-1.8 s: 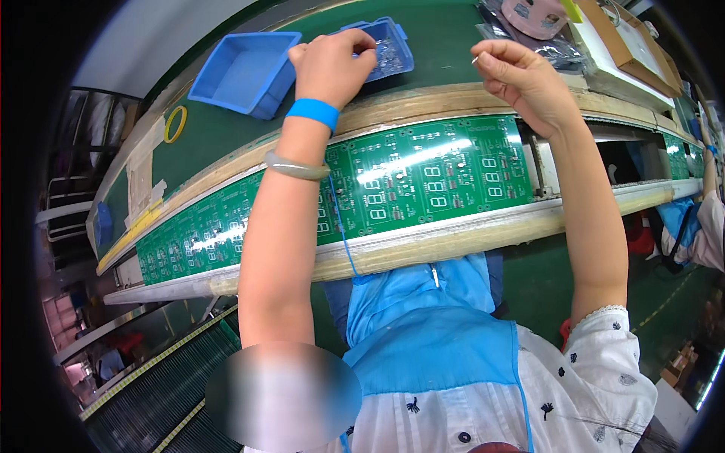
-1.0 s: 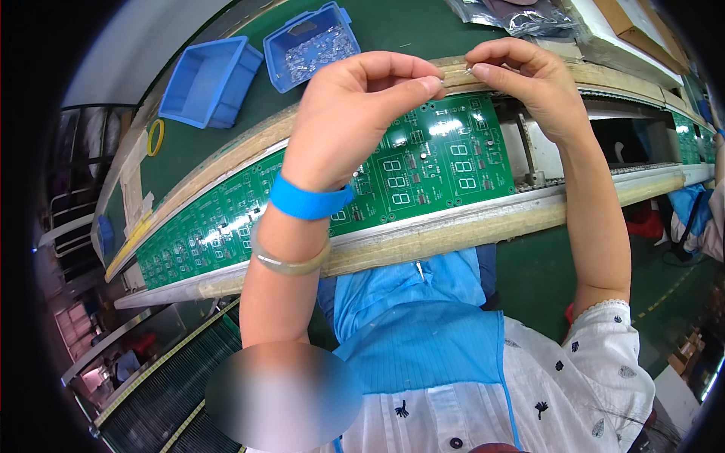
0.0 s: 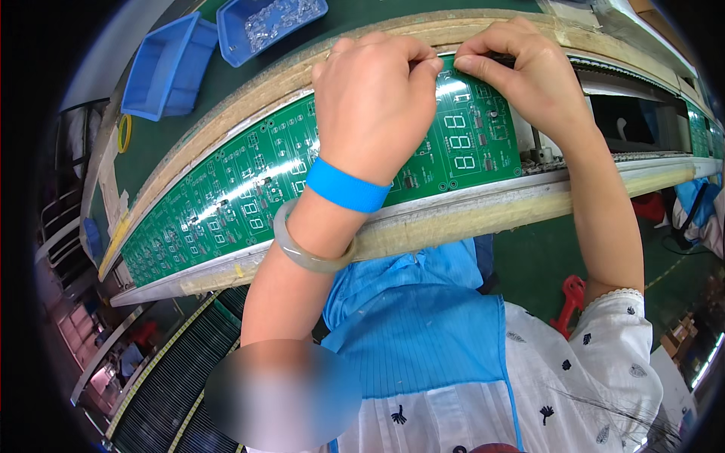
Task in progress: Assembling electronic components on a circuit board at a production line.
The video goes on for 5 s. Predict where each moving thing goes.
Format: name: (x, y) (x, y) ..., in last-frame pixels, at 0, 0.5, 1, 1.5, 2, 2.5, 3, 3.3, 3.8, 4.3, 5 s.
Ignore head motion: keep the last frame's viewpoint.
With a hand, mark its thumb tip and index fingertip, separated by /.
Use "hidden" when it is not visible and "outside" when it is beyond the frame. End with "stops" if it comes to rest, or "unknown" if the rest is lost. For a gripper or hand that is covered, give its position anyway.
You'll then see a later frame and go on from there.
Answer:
green circuit board panel: (428, 142) (428, 142) (428, 142) (428, 142) (454, 145) (426, 142) (389, 137) stops
left hand: (432, 64)/(425, 65) (432, 63)/(426, 63) (437, 65)/(427, 61) (441, 66)/(424, 64) (451, 65)/(438, 68) (448, 64)/(440, 65) (442, 67)/(437, 65) (443, 65)/(430, 64) (406, 28)/(387, 24) (276, 25)/(271, 21) (303, 10)/(294, 8)
right hand: (466, 63)/(466, 54) (465, 67)/(470, 59) (473, 45)/(475, 48) (474, 42)/(474, 41) (478, 34)/(475, 39) (481, 32)/(477, 35) (482, 30)/(480, 36) (486, 28)/(484, 30) (485, 19)/(481, 22) (305, 9)/(318, 1) outside

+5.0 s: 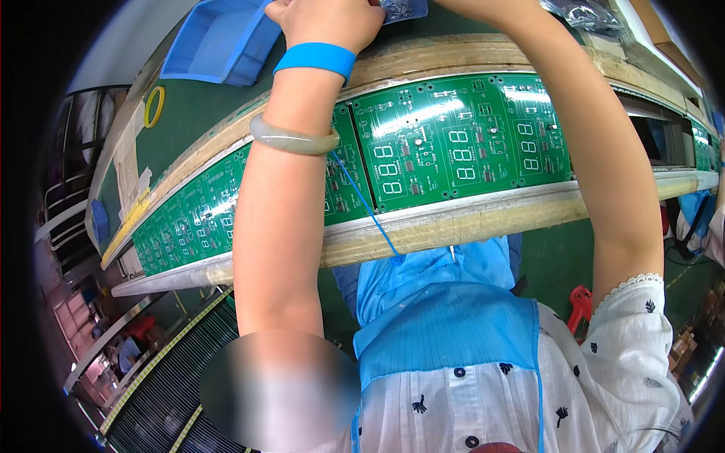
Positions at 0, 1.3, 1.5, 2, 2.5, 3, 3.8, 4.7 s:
small clear LEDs: hidden (528, 45) (525, 52) (529, 57) (529, 81) (522, 83) (514, 87) hidden
small clear LEDs: hidden (498, 37) (495, 55) (492, 62) (496, 70) (504, 77) (505, 82) hidden
left hand: (390, 4)/(378, 0) (490, 39)/(496, 26) (493, 57)/(503, 44) (487, 67)/(484, 47) (490, 68)/(485, 57) (502, 76)/(500, 65) (497, 79)/(501, 70) (501, 77)/(510, 78)
right hand: outside (538, 46)/(522, 35) (536, 53)/(523, 42) (537, 61)/(527, 49) (542, 87)/(529, 65) (536, 84)/(513, 61) (526, 86)/(517, 58) (534, 70)/(529, 46)

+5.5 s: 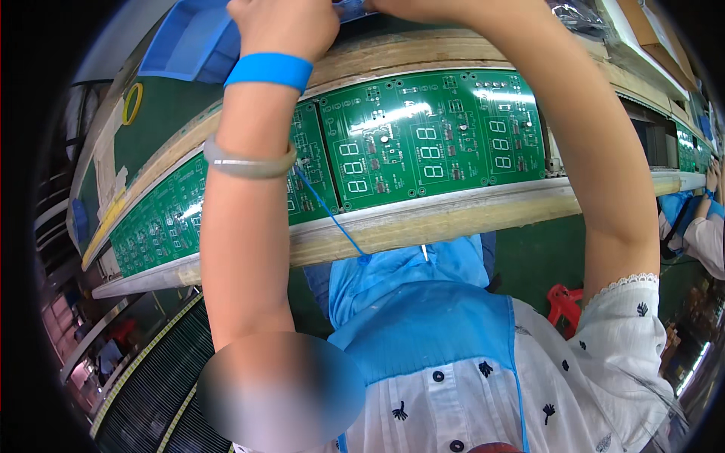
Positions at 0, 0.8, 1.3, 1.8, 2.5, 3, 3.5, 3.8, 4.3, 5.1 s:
small clear LEDs: hidden hidden hidden (430, 18) (433, 58) (429, 83) (429, 84) (419, 84) (414, 82) hidden
small clear LEDs: hidden hidden hidden (395, 42) (402, 59) (402, 70) (396, 65) (393, 63) (402, 70) (412, 85)
left hand: (328, 10)/(325, 11) outside (314, 10)/(322, 0) (389, 47)/(393, 39) (393, 59)/(390, 57) (395, 70)/(395, 65) (386, 68)/(394, 60) (385, 66)/(393, 55) (397, 71)/(398, 62) (401, 86)/(405, 75)
right hand: outside outside outside (438, 25)/(430, 17) (443, 60)/(435, 51) (442, 79)/(429, 60) (438, 76)/(427, 53) (427, 70)/(418, 40) (424, 77)/(431, 52) (436, 62)/(445, 44)

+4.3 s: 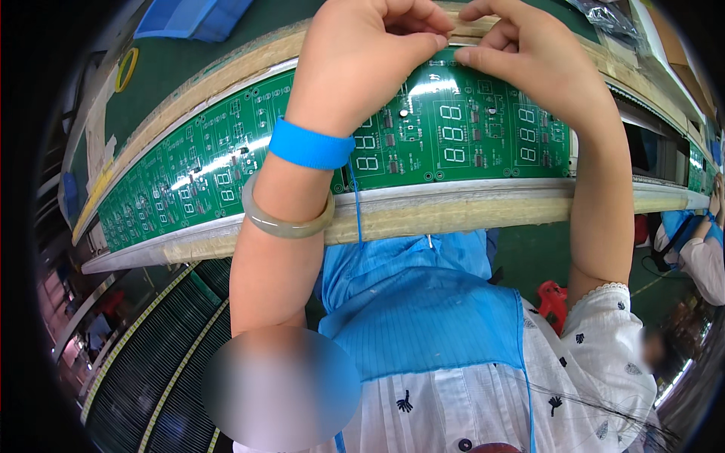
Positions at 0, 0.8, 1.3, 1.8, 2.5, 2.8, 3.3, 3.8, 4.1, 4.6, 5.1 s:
small clear LEDs: (446, 40) (452, 58) (452, 59) (454, 61) hidden hidden hidden hidden hidden hidden hidden
small clear LEDs: hidden hidden hidden hidden hidden hidden hidden hidden (386, 4) (403, 22) (418, 28)
left hand: (441, 39)/(443, 31) (441, 57)/(446, 46) (442, 54)/(454, 48) (447, 57)/(456, 47) outside outside outside outside (379, 3)/outside (395, 23)/(399, 15) (409, 30)/(405, 28)
right hand: (469, 51)/(477, 28) (485, 38)/(492, 22) (486, 38)/(491, 22) (486, 40)/(492, 22) outside outside outside outside outside outside (470, 23)/(460, 17)

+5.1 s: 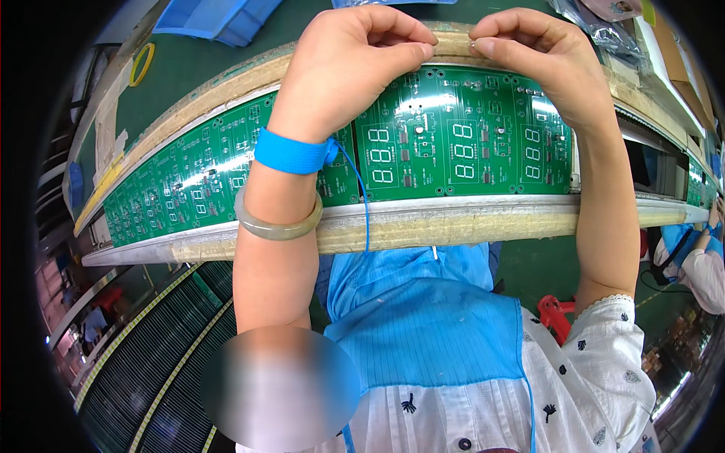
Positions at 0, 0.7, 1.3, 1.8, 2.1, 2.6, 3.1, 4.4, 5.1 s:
small clear LEDs: (435, 48) (440, 66) (442, 70) (444, 77) hidden hidden hidden hidden hidden
small clear LEDs: (472, 43) (457, 78) (451, 82) (469, 72) (466, 72) hidden hidden hidden hidden
small clear LEDs: hidden hidden hidden hidden hidden hidden hidden (418, 36) (401, 65)
small clear LEDs: hidden hidden hidden hidden hidden hidden hidden (388, 38) (376, 55)
left hand: (427, 50)/(423, 47) (434, 62)/(429, 59) (432, 67)/(430, 66) (433, 76)/(433, 66) (434, 77)/(431, 66) (448, 83)/(446, 66) outside (371, 38)/(383, 23) (362, 54)/(366, 40)
right hand: (483, 45)/(474, 38) (474, 81)/(468, 68) (470, 82)/(466, 68) (483, 75)/(484, 62) (482, 74)/(483, 62) (494, 29)/(494, 21) outside (423, 24)/(405, 20) (405, 58)/(391, 34)

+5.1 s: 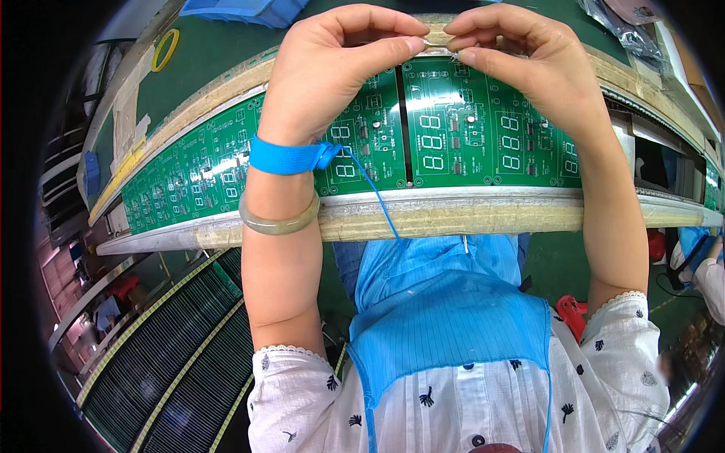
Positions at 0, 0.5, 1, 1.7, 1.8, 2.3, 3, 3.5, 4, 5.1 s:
small clear LEDs: (455, 54) (448, 68) (446, 68) (453, 65) (452, 64) hidden hidden hidden hidden hidden
small clear LEDs: (428, 43) (427, 50) (422, 51) (436, 68) (435, 68) (435, 68) hidden hidden hidden hidden
left hand: (416, 41)/(418, 28) (416, 53)/(415, 43) (412, 53)/(418, 43) (428, 68)/(434, 56) (427, 69)/(433, 56) (426, 69)/(433, 58) (420, 75)/(425, 61) (356, 440)/(427, 428) (125, 180)/(183, 105) (522, 422)/(528, 409)
right hand: (460, 48)/(446, 24) (465, 66)/(447, 43) (461, 69)/(445, 46) (469, 67)/(454, 32) (468, 66)/(456, 33) (465, 67)/(459, 34) (459, 61)/(459, 42) (442, 39)/(435, 33) (348, 303)/(314, 247) (450, 322)/(457, 327)

